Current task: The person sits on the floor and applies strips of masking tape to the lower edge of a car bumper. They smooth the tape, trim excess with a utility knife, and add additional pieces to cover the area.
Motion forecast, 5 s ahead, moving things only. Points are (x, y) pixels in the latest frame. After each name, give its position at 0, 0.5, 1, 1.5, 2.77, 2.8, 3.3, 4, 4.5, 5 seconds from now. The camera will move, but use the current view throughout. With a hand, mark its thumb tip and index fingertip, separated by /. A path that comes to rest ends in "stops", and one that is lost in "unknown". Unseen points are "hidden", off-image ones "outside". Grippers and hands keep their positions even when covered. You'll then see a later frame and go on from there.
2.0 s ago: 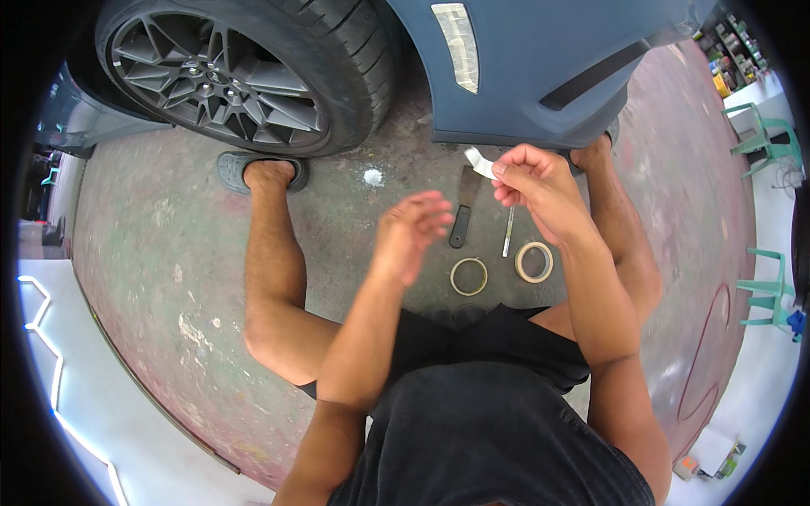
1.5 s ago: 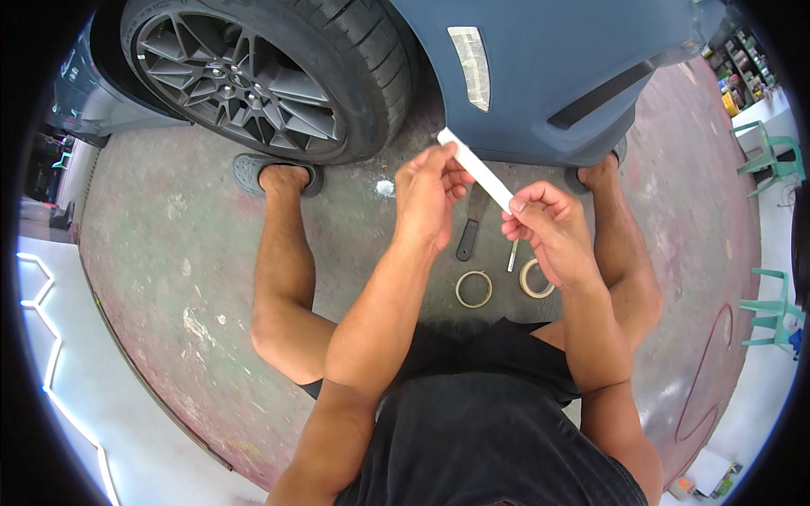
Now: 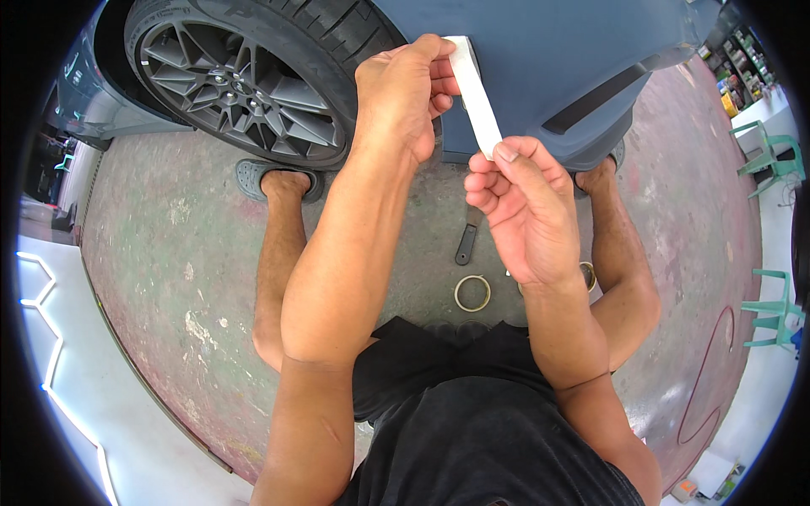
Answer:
masking tape strip: (476, 97) (476, 95) (475, 94) (472, 94) (471, 93) (471, 92) (471, 77) stops
left hand: (447, 43)/(452, 52) (447, 39)/(453, 49) (442, 40)/(451, 52) (444, 39)/(452, 52) (444, 51)/(444, 62) (445, 50)/(444, 63) (444, 49)/(440, 55) (452, 47)/(439, 55) (443, 52)/(429, 60) (387, 76)/(376, 83)

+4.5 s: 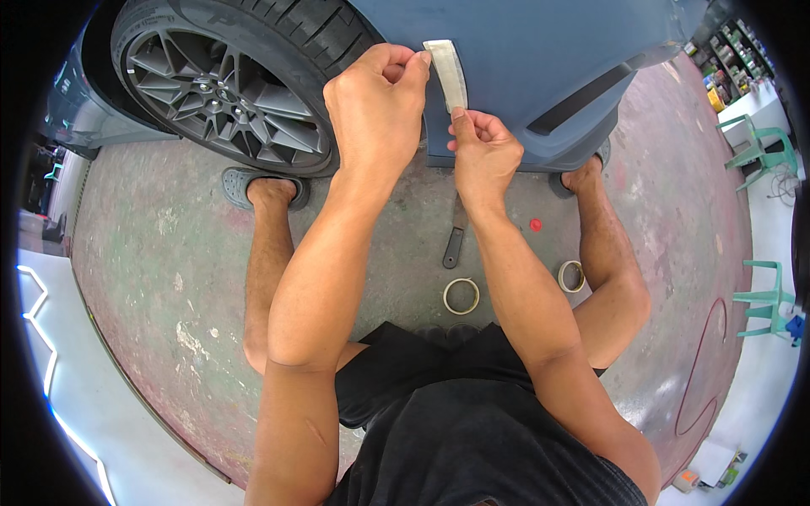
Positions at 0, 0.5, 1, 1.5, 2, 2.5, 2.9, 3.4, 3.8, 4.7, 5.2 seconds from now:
left hand: (426, 56)/(411, 65) (370, 82)/(359, 89) (252, 194)/(222, 200) (275, 223)/(252, 229) stops
right hand: (457, 107)/(455, 117) (468, 124)/(473, 135) (494, 143)/(457, 110) (497, 158)/(460, 125) (508, 122)/(450, 89) (534, 93)/(446, 59) (535, 117)/(451, 81) (533, 142)/(461, 103) (537, 125)/(465, 69) (472, 150)/(467, 78) (466, 143)/(457, 71)

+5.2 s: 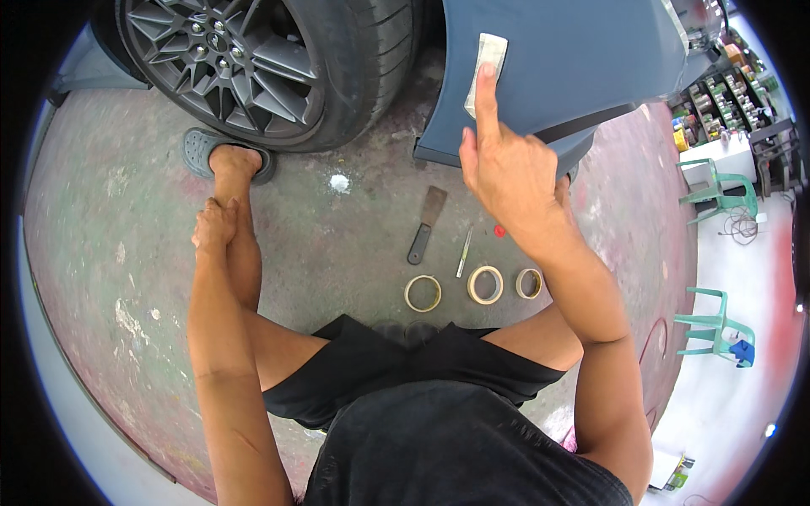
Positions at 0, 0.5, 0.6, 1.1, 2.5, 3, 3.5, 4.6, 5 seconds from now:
black-handled putty knife: (425, 225) (425, 225) (425, 225) (425, 225) (447, 227) (434, 222) stops
slim metal utility knife: (464, 250) (464, 250) (464, 250) (464, 250) (464, 250) (464, 250) hidden (464, 225) (562, 146)
left hand: (234, 198)/(212, 203) (235, 198)/(209, 204) (234, 197)/(208, 203) (229, 195)/(204, 200) (232, 199)/(209, 202) (230, 199)/(206, 202) (255, 205)/(216, 204) (250, 207)/(214, 203) (246, 206)/(215, 202)
right hand: (471, 140)/(487, 70) (486, 104)/(488, 41) (487, 105)/(484, 44) (468, 233)/(465, 227) (451, 248)/(459, 232) (470, 239)/(477, 237) (474, 237)/(475, 244) (463, 232)/(462, 229) (561, 171)/(560, 136)

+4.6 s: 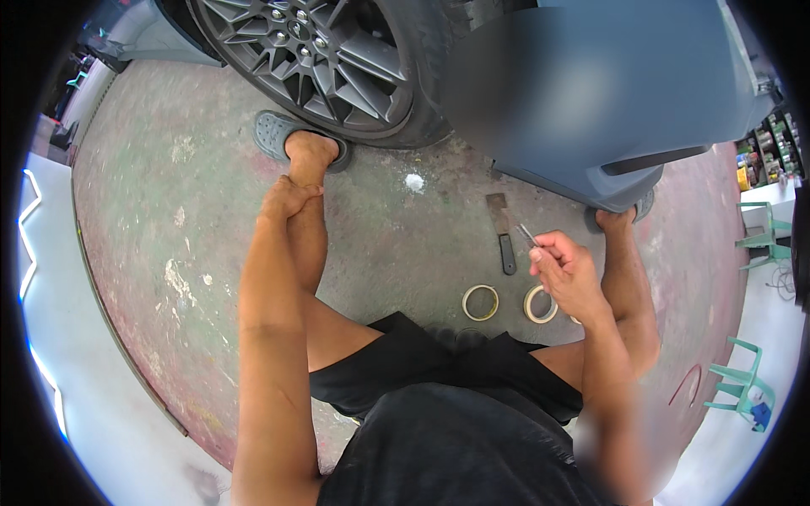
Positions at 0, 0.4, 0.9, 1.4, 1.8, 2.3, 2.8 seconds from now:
slim metal utility knife: (534, 243) (640, 185) (605, 88) (609, 81) (612, 86) stops
right hand: (533, 251)/(532, 247) (636, 209)/(639, 173) (649, 147)/(623, 97) (652, 142)/(626, 91) (648, 152)/(631, 97) (639, 150)/(630, 102) (639, 153)/(632, 110)

